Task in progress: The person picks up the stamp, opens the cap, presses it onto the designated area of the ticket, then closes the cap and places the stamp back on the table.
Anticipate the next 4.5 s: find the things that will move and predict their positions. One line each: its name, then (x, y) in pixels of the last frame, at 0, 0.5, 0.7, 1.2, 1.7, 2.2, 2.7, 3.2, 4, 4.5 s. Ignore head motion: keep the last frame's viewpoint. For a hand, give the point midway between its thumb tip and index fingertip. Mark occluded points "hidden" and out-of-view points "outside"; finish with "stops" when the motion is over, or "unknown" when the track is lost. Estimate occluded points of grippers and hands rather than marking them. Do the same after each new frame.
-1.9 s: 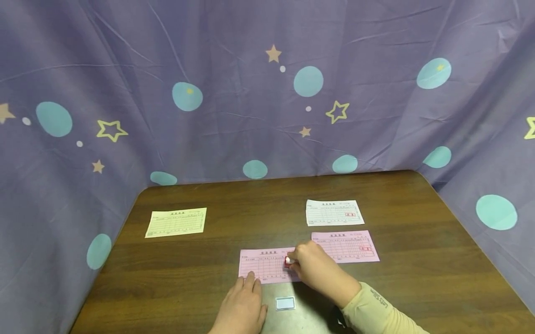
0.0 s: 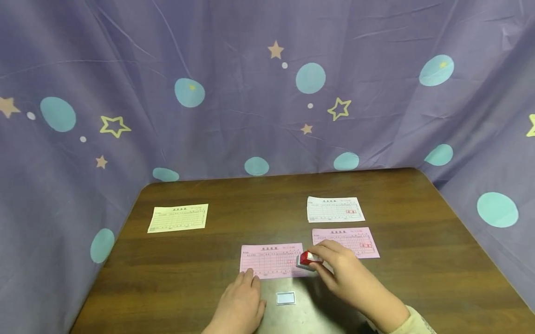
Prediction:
red and white stamp: (307, 260) (327, 268) (329, 273) (333, 275) (335, 275) (334, 276) (333, 276) (334, 276) stops
pink paper ticket: (273, 261) (273, 261) (273, 261) (273, 257) (274, 249) (274, 239) (275, 233) (276, 225) (277, 217) (277, 214)
left hand: (255, 291) (255, 290) (255, 289) (255, 286) (256, 278) (256, 269) (256, 263) (258, 253) (259, 244) (259, 239)
right hand: (300, 259) (320, 266) (324, 272) (329, 273) (330, 273) (329, 274) (329, 274) (330, 274) (331, 273) (333, 271)

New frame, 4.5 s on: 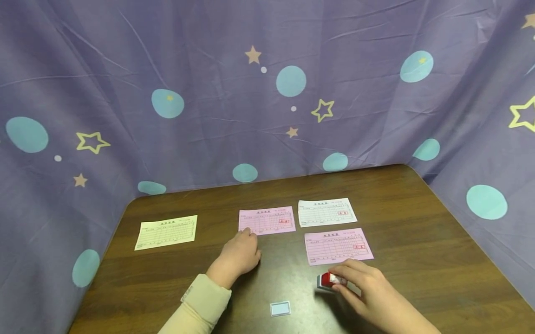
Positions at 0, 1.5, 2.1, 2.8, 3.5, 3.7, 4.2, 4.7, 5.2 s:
left hand: (250, 248) (255, 259) (266, 287) (263, 299) (257, 301) (254, 300) (238, 289) (221, 281) (209, 274)

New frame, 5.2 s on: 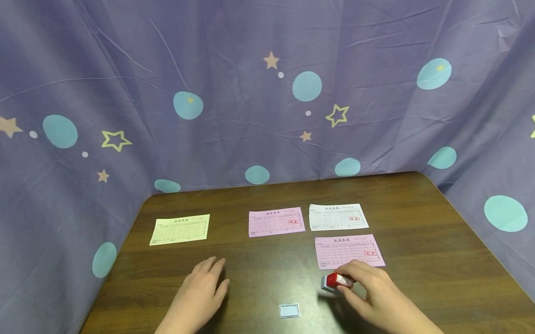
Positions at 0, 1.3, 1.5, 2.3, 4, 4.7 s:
left hand: (220, 272) (184, 259) (181, 256) (165, 244) (168, 248) (170, 255)

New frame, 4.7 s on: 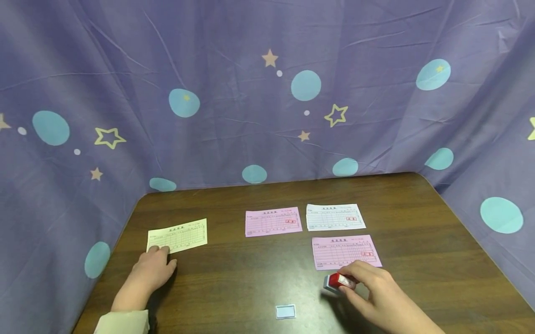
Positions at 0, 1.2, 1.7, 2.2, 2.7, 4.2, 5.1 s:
yellow paper ticket: (177, 237) (185, 248) (189, 253) (191, 254) (198, 258) (218, 266) (237, 269)
left hand: (165, 255) (173, 269) (178, 277) (180, 278) (187, 282) (207, 292) (225, 295)

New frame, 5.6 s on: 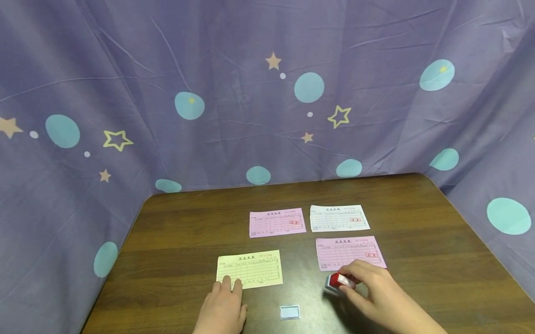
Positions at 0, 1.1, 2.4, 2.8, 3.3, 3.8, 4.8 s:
red and white stamp: (337, 281) (328, 282) (312, 273) (306, 270) stops
yellow paper ticket: (249, 270) (268, 272) (283, 272) stops
left hand: (237, 295) (255, 296) (272, 296) (273, 296) (273, 296) (274, 296) (270, 303)
right hand: (334, 283) (322, 283) (304, 274) (298, 270) stops

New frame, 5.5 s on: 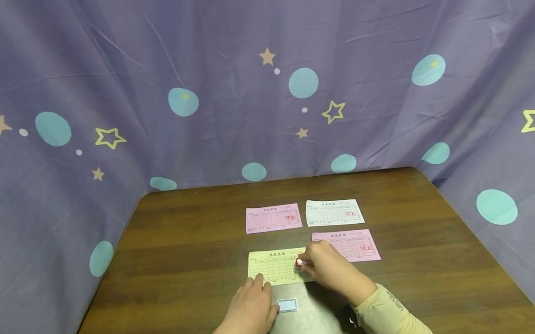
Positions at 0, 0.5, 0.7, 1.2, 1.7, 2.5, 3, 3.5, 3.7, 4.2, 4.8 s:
red and white stamp: (300, 264) (300, 263) (305, 251) (321, 251) (329, 253) (331, 252) (332, 252) (330, 256) (330, 257) (328, 264) (325, 274)
yellow paper ticket: (281, 266) (281, 266) (281, 266) (280, 260) (281, 254) (279, 248) stops
left hand: (267, 298) (267, 298) (266, 298) (266, 294) (267, 285) (265, 277) (264, 277) (264, 277) (265, 277) (275, 299) (277, 316)
right hand: (294, 266) (293, 263) (298, 253) (315, 249) (324, 252) (327, 252) (328, 253) (326, 256) (325, 257) (322, 264) (319, 276)

